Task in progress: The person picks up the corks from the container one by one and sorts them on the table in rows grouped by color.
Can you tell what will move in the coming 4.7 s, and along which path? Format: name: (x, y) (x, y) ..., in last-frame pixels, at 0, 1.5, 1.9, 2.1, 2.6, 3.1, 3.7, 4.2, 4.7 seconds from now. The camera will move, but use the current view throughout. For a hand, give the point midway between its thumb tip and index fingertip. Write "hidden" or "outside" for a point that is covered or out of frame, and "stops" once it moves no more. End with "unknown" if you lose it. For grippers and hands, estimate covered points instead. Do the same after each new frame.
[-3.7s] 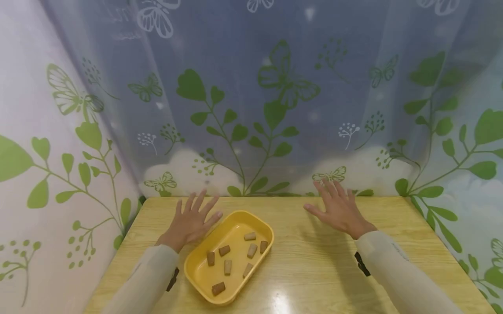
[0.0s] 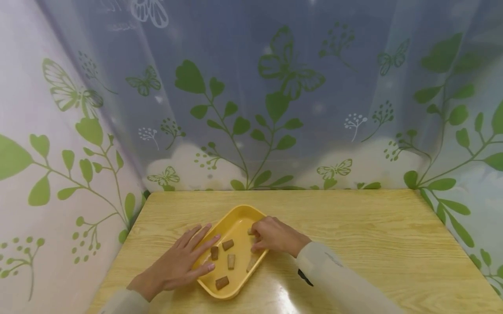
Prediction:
light tan cork: hidden (254, 243) (253, 244) (253, 241) (259, 230) (276, 222) (291, 226) (298, 235) (300, 239)
right hand: (253, 241) (257, 239) (255, 242) (255, 239) (257, 225) (274, 219) (290, 222) (296, 230) (297, 235)

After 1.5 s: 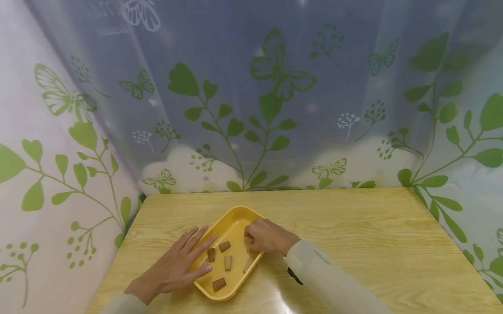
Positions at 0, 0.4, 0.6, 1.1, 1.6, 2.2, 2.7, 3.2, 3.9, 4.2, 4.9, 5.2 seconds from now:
light tan cork: (250, 243) (249, 244) (249, 242) (255, 231) (271, 222) (287, 226) (294, 235) (295, 239) (287, 240) (290, 238) (296, 239) (296, 240)
right hand: (253, 240) (251, 242) (251, 239) (253, 226) (270, 219) (286, 222) (292, 230) (293, 234) (286, 237) (289, 235) (293, 236) (293, 236)

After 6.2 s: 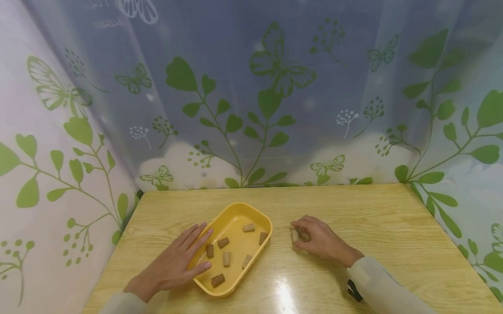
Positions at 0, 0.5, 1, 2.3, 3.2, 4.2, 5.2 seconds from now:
light tan cork: (226, 259) (226, 259) (226, 259) (226, 259) (226, 258) (227, 250) (254, 225)
right hand: (290, 230) (280, 219) (264, 221) (230, 245) (226, 253) (228, 246) (253, 222)

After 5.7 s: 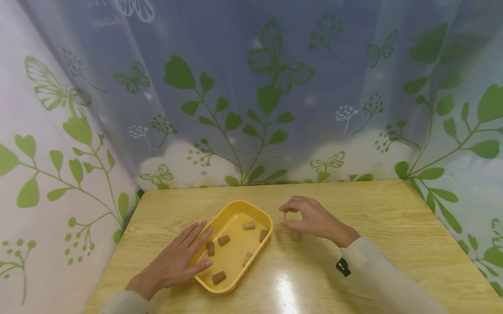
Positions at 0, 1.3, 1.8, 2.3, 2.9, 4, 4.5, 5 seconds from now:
light tan cork: (281, 216) (308, 231) stops
right hand: (280, 214) (305, 227) (305, 230) (305, 229) (302, 225) (296, 220) (300, 229) (299, 229)

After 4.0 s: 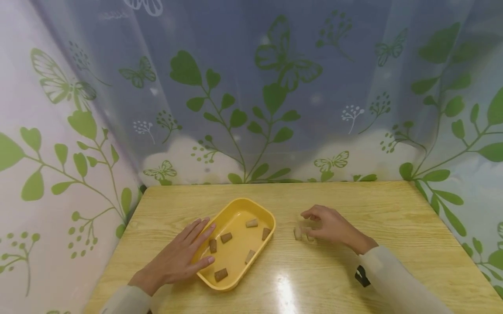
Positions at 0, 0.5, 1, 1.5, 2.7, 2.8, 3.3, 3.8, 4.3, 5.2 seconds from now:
right hand: (299, 219) (303, 228) (302, 229) (296, 218) (242, 222) (239, 224) (231, 229) (227, 234) (226, 238) (229, 235)

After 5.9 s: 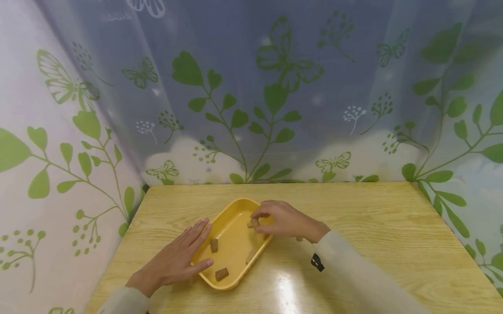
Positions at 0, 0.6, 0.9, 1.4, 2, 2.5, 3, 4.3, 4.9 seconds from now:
dark brown cork: (255, 222) (289, 217) (303, 220) (318, 225) (323, 231) (322, 233) (323, 233) (322, 236) hidden
right hand: (253, 221) (287, 215) (300, 218) (314, 223) (318, 229) (318, 230) (317, 230) (299, 215) (274, 217)

